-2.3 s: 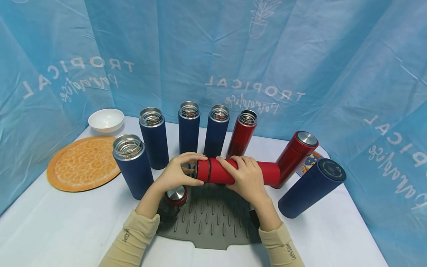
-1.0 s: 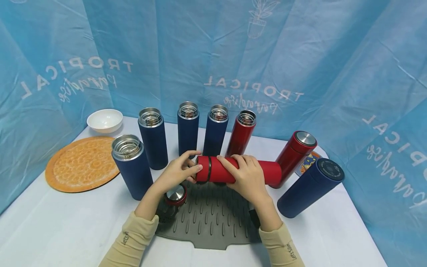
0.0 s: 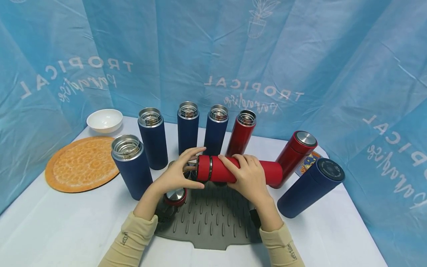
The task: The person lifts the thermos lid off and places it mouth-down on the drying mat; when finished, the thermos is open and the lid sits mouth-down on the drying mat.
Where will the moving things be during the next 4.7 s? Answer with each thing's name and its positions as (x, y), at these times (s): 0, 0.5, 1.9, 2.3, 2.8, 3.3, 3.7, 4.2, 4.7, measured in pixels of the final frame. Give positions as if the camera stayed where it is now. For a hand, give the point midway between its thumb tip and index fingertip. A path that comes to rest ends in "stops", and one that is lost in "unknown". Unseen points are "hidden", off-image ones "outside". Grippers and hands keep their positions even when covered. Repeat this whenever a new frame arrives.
matte red thermos: (247, 171) (246, 171) (253, 159) (255, 154) (262, 153) (266, 139) stops
red steel-topped lid: (204, 168) (202, 168) (205, 190) (205, 199) stops
left hand: (200, 165) (199, 160) (204, 189) (205, 200) (204, 200) (205, 183) (188, 160) stops
right hand: (218, 169) (218, 169) (240, 151) (248, 148) (255, 144) (261, 132) (261, 131) (263, 132) (264, 133)

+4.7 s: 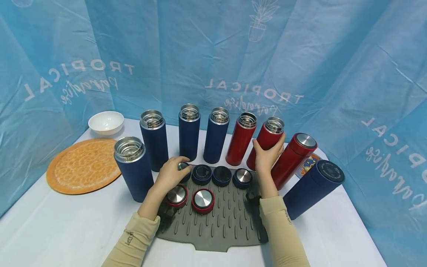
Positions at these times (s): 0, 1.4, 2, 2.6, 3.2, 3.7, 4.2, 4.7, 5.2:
glossy red thermos: (290, 164) (291, 161) (277, 153) (251, 170) (247, 175) (242, 177) (237, 178) (235, 178) (234, 175)
red steel-topped lid: (304, 144) (304, 144) (281, 129) (221, 151) (208, 167) (202, 171) (197, 172) stops
left hand: (187, 163) (188, 164) (188, 165) (188, 165) (200, 162) (204, 161) (197, 162) (196, 161) (193, 160)
right hand: (265, 135) (287, 154) (270, 143) (230, 158) (221, 170) (215, 174) (209, 175) stops

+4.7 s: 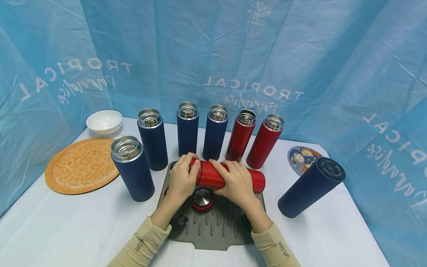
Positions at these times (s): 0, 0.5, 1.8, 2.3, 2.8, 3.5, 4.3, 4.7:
glossy red thermos: (234, 177) (233, 174) (242, 171) stops
left hand: (194, 160) (191, 159) (197, 166) (196, 159) (199, 168) (198, 158) (197, 164) (197, 159)
right hand: (207, 174) (207, 172) (216, 169) (216, 168) (218, 167) (217, 168) stops

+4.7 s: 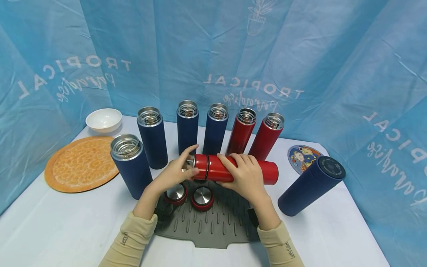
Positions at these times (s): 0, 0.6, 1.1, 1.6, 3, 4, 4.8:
glossy red thermos: (243, 170) (243, 170) (243, 168) (243, 167) (279, 150) (285, 159) (282, 162)
red steel-topped lid: (201, 167) (200, 167) (200, 165) (198, 166) (195, 159) (202, 167) (233, 201)
left hand: (197, 157) (197, 166) (196, 159) (194, 155) (192, 154) (200, 162) (232, 200)
right hand: (215, 168) (215, 167) (215, 165) (216, 164) (274, 143) (288, 151) (279, 148)

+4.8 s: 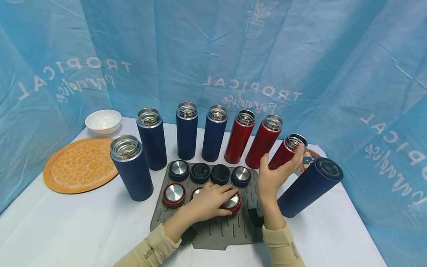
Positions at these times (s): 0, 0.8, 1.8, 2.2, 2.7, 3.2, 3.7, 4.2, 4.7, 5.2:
navy blue thermos: (306, 190) (306, 190) (306, 190) (306, 190) (304, 191) (292, 186) (256, 179) (240, 181) (237, 179) (238, 176)
navy black-topped lid: (327, 171) (327, 171) (327, 171) (327, 171) (326, 172) (296, 164) (215, 168) (200, 173) stops
left hand: (230, 201) (227, 207) (226, 207) (226, 206) (225, 207) (220, 189) (204, 160) (198, 161) (195, 161) (193, 161)
right hand: (277, 150) (279, 152) (330, 152) (323, 164) (297, 181) (281, 173) (226, 171) (211, 175) (207, 174) (207, 173)

